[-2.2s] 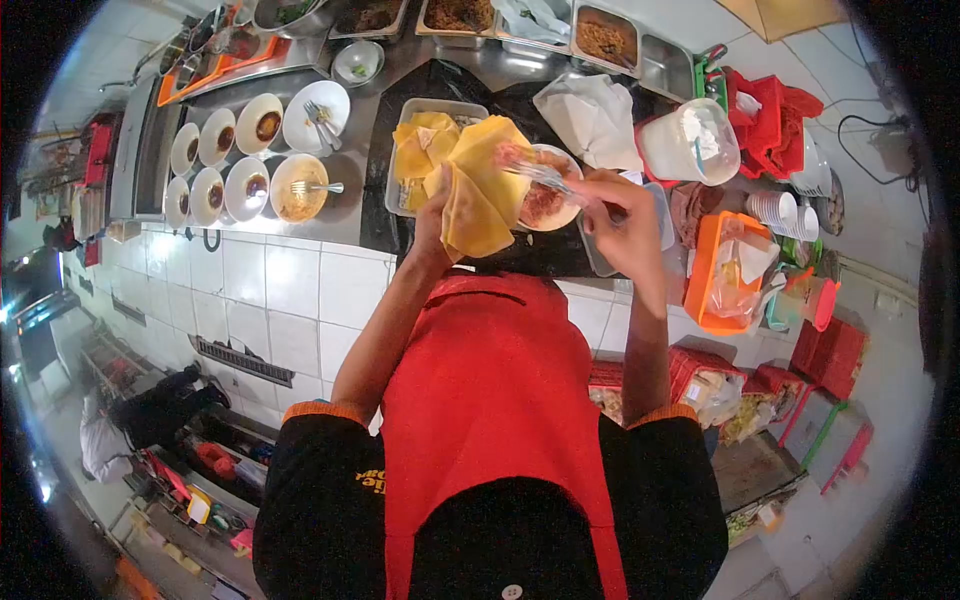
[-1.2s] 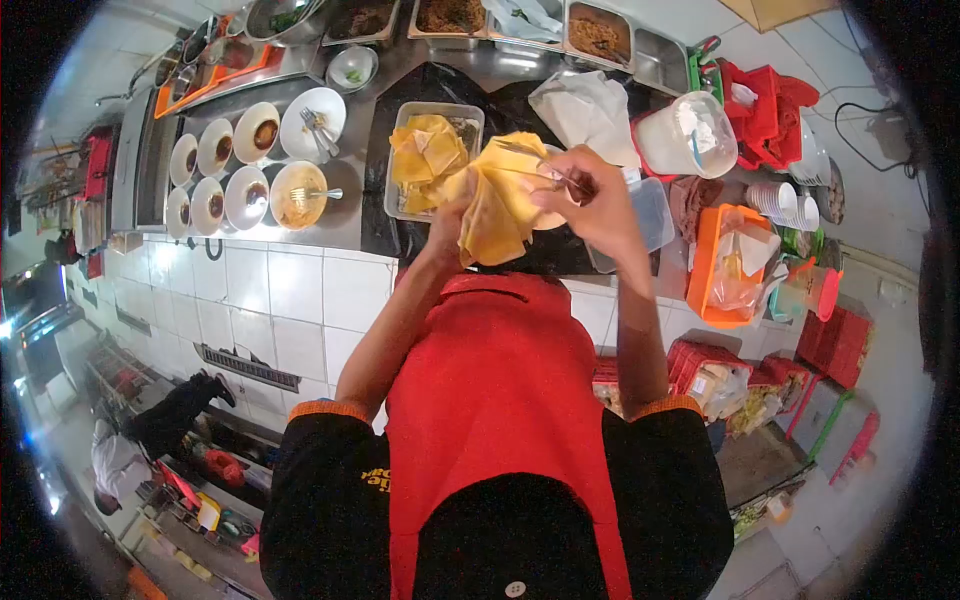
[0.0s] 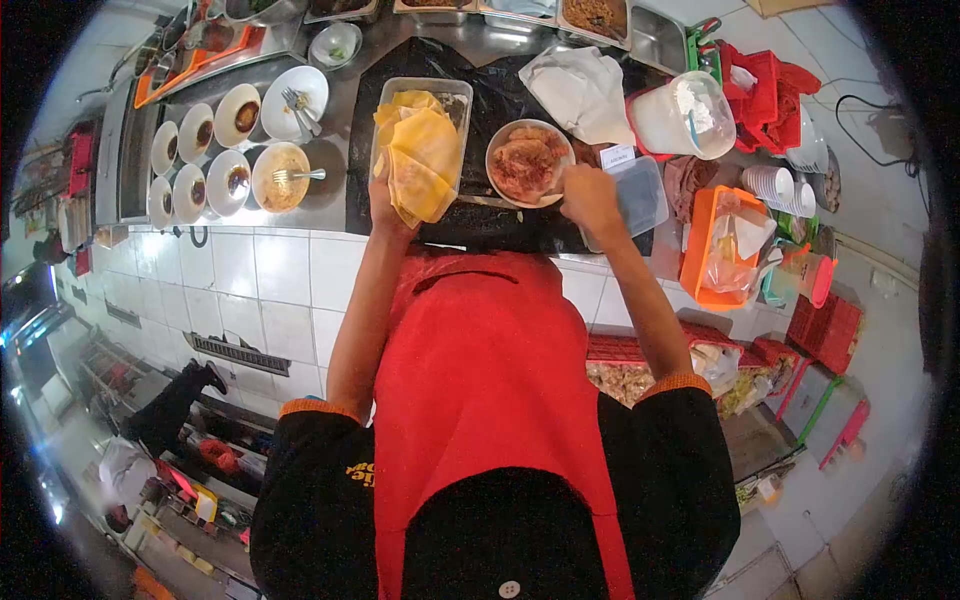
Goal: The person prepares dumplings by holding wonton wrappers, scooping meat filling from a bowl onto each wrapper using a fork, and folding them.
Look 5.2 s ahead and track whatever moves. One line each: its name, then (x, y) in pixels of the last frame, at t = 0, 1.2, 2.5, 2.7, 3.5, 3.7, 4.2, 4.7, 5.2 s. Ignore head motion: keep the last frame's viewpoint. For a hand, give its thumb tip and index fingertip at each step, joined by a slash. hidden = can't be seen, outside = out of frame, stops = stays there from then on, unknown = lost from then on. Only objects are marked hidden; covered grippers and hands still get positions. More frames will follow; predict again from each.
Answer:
stack of yellow wonton wrappers: (423, 165) (465, 169) (464, 168) (456, 160) (441, 155) (494, 174) (415, 156) (419, 160) (422, 165)
metal fork: (552, 187) (544, 145) (533, 144) (552, 149) (555, 150) (536, 157) (551, 181) (551, 200) (568, 177)
left hand: (384, 150)/(418, 133) (413, 154)/(454, 140) (421, 146)/(469, 133) (407, 145)/(451, 128) (384, 145)/(432, 123) (446, 150)/(483, 148) (372, 148)/(408, 127) unknown
right hand: (570, 195)/(573, 191) (579, 161)/(553, 152) (565, 156)/(550, 144) (590, 165)/(568, 148) (577, 166)/(567, 151) (539, 177)/(544, 154) (556, 193)/(541, 177) (566, 194)/(569, 186) (593, 184)/(591, 177)

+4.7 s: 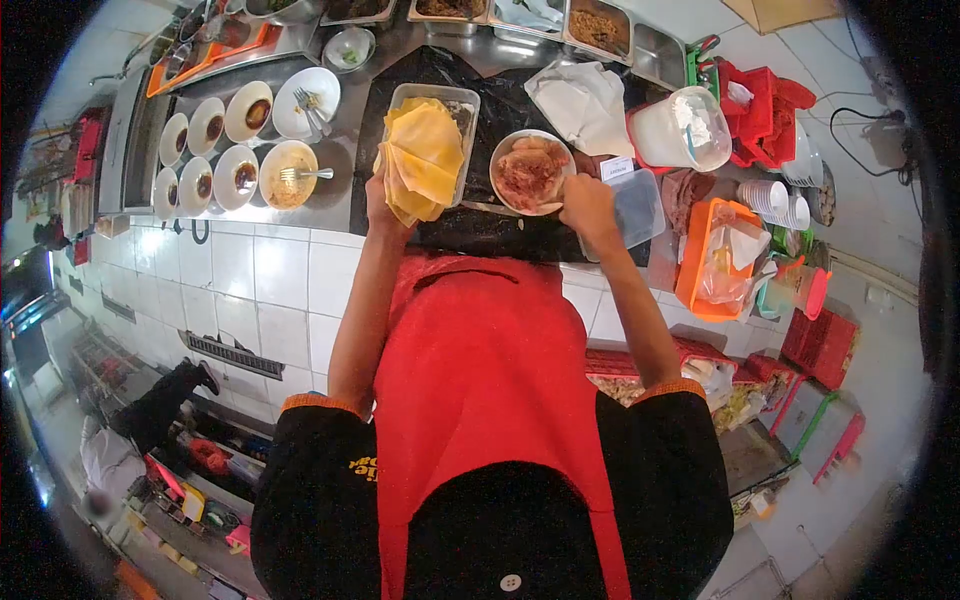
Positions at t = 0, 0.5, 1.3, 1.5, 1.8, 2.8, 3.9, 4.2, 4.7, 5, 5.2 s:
stack of yellow wonton wrappers: (427, 162) (430, 166) (480, 173) (477, 173) (484, 169) (425, 167) (446, 193) (473, 184) (484, 178) (474, 168) (476, 166)
metal fork: (552, 207) (569, 185) (566, 165) (563, 159) (551, 147) (472, 200) (559, 185) (528, 156) (540, 158) (528, 149) (532, 150)
right hand: (567, 201)/(570, 194) (593, 192)/(592, 186) (590, 177)/(572, 164) (588, 173)/(569, 161) (570, 166)/(551, 150) (489, 215)/(480, 199) (580, 197)/(570, 190) (549, 167)/(540, 156) (573, 170)/(553, 159) (566, 175)/(541, 155) (564, 175)/(540, 148)

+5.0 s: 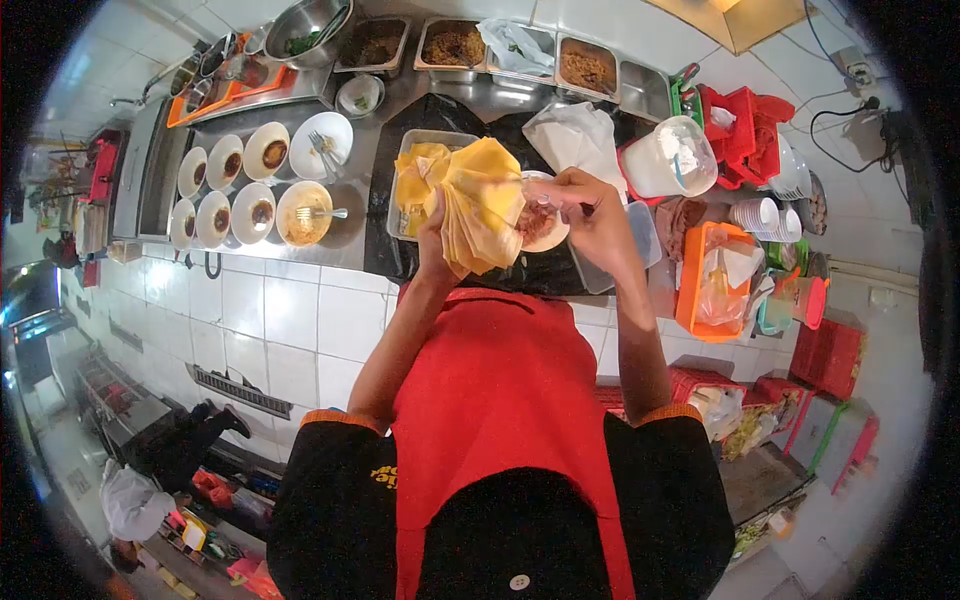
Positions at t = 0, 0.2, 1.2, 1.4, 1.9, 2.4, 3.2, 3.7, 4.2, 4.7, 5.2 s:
stack of yellow wonton wrappers: (478, 204) (480, 202) (480, 176) (461, 175) (424, 204) (427, 225) (438, 233) (451, 231) (516, 225) (511, 212) (434, 204)
metal fork: (525, 184) (529, 186) (584, 234) (592, 241) (571, 240) (553, 239) (553, 241) (574, 225) (569, 201) (574, 192) (559, 240)
left hand: (434, 190)/(472, 176) (433, 181)/(476, 169) (459, 180)/(465, 167) (457, 209)/(443, 160) (390, 205)/(412, 197) (394, 203)/(426, 193) (410, 217)/(433, 206) (423, 215)/(455, 205) (474, 197)/(515, 195) (466, 197)/(496, 192) (386, 198)/(420, 182)
right hand: (560, 206)/(536, 189) (558, 207)/(535, 183) (587, 270)/(585, 256) (593, 255)/(590, 245) (557, 245)/(564, 245) (569, 247)/(565, 240) (565, 241)/(566, 236) (598, 231)/(595, 223) (586, 212)/(577, 200) (592, 195)/(579, 191) (572, 245)/(568, 240)

